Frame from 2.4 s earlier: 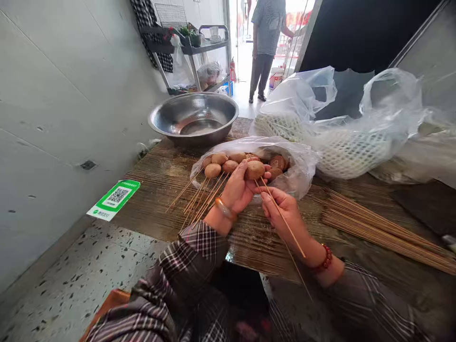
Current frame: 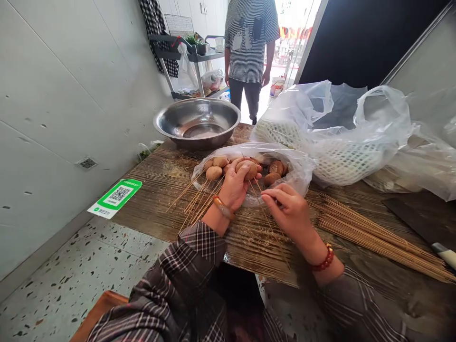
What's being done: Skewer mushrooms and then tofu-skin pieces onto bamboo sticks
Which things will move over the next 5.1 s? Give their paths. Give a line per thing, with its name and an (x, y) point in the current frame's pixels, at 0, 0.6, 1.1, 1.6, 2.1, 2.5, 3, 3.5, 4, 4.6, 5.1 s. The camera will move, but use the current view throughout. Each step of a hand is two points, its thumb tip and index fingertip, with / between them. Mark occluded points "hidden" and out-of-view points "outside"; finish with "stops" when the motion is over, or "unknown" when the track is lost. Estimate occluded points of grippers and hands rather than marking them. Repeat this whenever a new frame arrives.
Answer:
large brown mushroom: (248, 170) (249, 171) (250, 174) (252, 176) (256, 177) (250, 173) (258, 180) (253, 177) (278, 167) (286, 166) (276, 169)
pair of bamboo skewers: (267, 208) (264, 201) (263, 201) (263, 200) (261, 197) (260, 195) (266, 193) (274, 191) (281, 189) (291, 189) (284, 191)
left hand: (252, 163)/(250, 161) (256, 164)/(254, 161) (256, 164)/(255, 166) (256, 168)/(258, 171) (262, 170)/(261, 169) (254, 163)/(254, 163) (263, 171)/(263, 170) (251, 166)/(256, 165) (259, 170)/(258, 169) (271, 182)/(271, 178) (259, 166)/(254, 160)
right hand: (264, 196)/(260, 198) (261, 199)/(257, 201) (260, 200)/(257, 203) (260, 199)/(258, 202) (260, 194)/(259, 197) (260, 200)/(259, 203) (260, 196)/(259, 201) (261, 194)/(260, 195) (278, 183)/(274, 184) (286, 182)/(281, 185) (279, 187)/(275, 192)

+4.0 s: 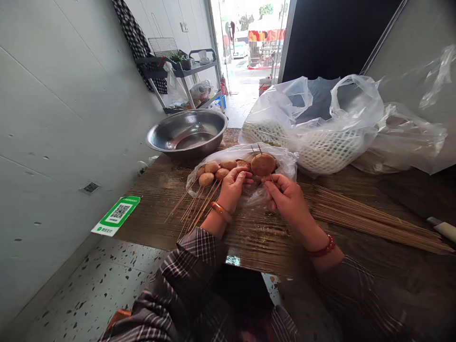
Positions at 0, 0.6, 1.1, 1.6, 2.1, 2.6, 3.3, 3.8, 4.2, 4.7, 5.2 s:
large brown mushroom: (263, 165) (268, 163) (260, 168) (249, 183) (249, 184) (251, 183) (250, 184) (250, 185) (249, 185) (250, 184) (242, 181)
pair of bamboo skewers: (269, 186) (276, 185) (270, 187) (262, 197) (262, 199) (266, 196) (264, 195) (264, 197) (262, 196) (263, 195) (256, 197)
small brown mushroom: hidden (244, 166) (241, 166) (231, 164) (232, 166) (232, 165) (229, 168) (232, 170) (234, 170) (240, 171) (233, 166)
left hand: (247, 171)/(248, 170) (262, 181)/(262, 177) (246, 167)/(242, 163) (228, 158)/(230, 159) (229, 159)/(230, 158) (232, 159)/(231, 158) (227, 160)/(229, 159) (229, 161)/(231, 162) (231, 161)/(234, 162) (235, 163)/(237, 164) (228, 156)/(238, 157)
right hand: (264, 181)/(262, 182) (270, 178)/(267, 183) (264, 184)/(263, 190) (255, 196)/(256, 201) (256, 196)/(255, 202) (259, 195)/(257, 192) (260, 195)/(256, 191) (259, 195)/(256, 191) (258, 196)/(253, 191) (256, 194)/(252, 194) (250, 196)/(245, 197)

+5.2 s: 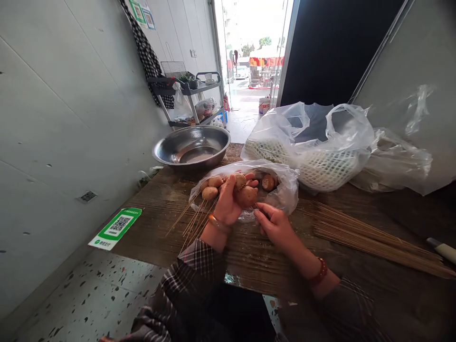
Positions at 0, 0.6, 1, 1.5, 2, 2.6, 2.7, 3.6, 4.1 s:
pair of bamboo skewers: (260, 212) (251, 217) (251, 216) (252, 215) (257, 216) (259, 221) (260, 230) (262, 230) (265, 210)
right hand: (254, 211)/(249, 212) (247, 213)/(245, 221) (247, 212)/(247, 221) (247, 210)/(248, 219) (252, 213)/(254, 224) (252, 213)/(256, 226) (247, 215)/(249, 226) (247, 216)/(247, 224) (254, 209)/(254, 208)

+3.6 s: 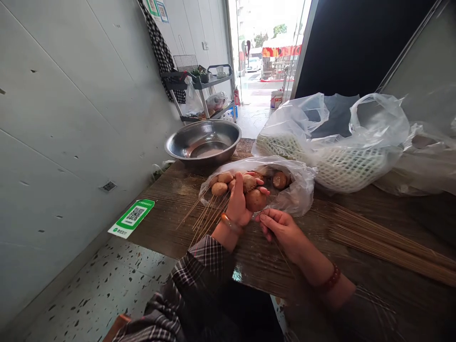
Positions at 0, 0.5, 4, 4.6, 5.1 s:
large brown mushroom: (256, 199) (256, 187) hidden hidden hidden
pair of bamboo skewers: (271, 229) (272, 210) (210, 192) stops
left hand: (244, 171)/(254, 176) (239, 173)/(242, 173) (264, 187)/(263, 184) (265, 188)/(265, 184) (262, 184)/(263, 180)
right hand: (257, 214)/(256, 222) (265, 208)/(264, 206) unknown

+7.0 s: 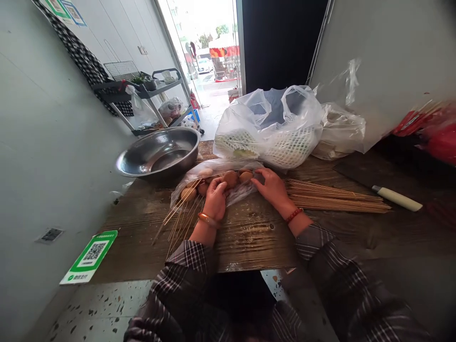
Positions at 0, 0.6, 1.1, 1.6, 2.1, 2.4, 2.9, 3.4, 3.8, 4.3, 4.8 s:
round brown mushroom: (230, 180) (226, 183) (226, 186) (226, 187) (222, 186) (222, 186) (224, 185) stops
bamboo skewer: hidden hidden hidden hidden (245, 188) (238, 194) (241, 196) stops
left hand: (227, 182)/(225, 181) (223, 179)/(224, 178) (225, 181)/(226, 182) (225, 181)/(224, 181) (220, 179)/(224, 182) (218, 177)/(223, 179) (223, 178)/(223, 178) (223, 178)/(223, 178) (224, 179)/(223, 178) (227, 180)/(228, 178) (220, 178)/(224, 174)
right hand: (252, 180)/(253, 173) (277, 178)/(273, 176) (306, 186)/(307, 191) (281, 180)/(279, 181) (245, 192)/(241, 189) (236, 196)/(231, 193) (239, 198)/(230, 192) (239, 198)/(230, 191) (239, 198)/(230, 192) (239, 195)/(236, 195) (237, 195)/(239, 200)

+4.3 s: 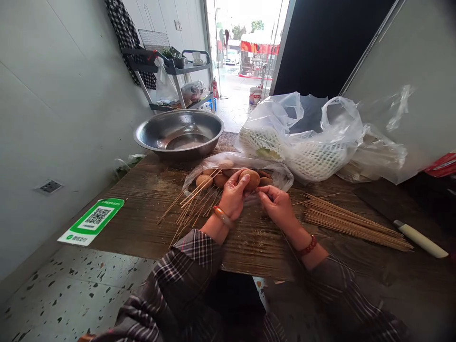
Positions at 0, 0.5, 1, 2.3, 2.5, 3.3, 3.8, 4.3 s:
round brown mushroom: (250, 180) (250, 181) (239, 176) (249, 183) (246, 182) (249, 184) (249, 178) (245, 178)
bamboo skewer: (263, 198) (263, 197) (254, 194) (263, 197) (259, 198) (259, 198) (257, 192) (246, 190)
left hand: (253, 174)/(251, 173) (248, 171)/(248, 167) (244, 170)/(239, 164) (256, 177)/(254, 176) (250, 173)/(247, 172) (250, 172)/(251, 174) (249, 171)/(257, 171) (244, 170)/(252, 171)
right hand: (259, 192)/(254, 193) (257, 193)/(257, 198) (255, 196)/(250, 196) (258, 196)/(256, 203) (255, 196)/(251, 200) (256, 194)/(249, 200) (257, 190)/(251, 196) (299, 202)/(294, 199)

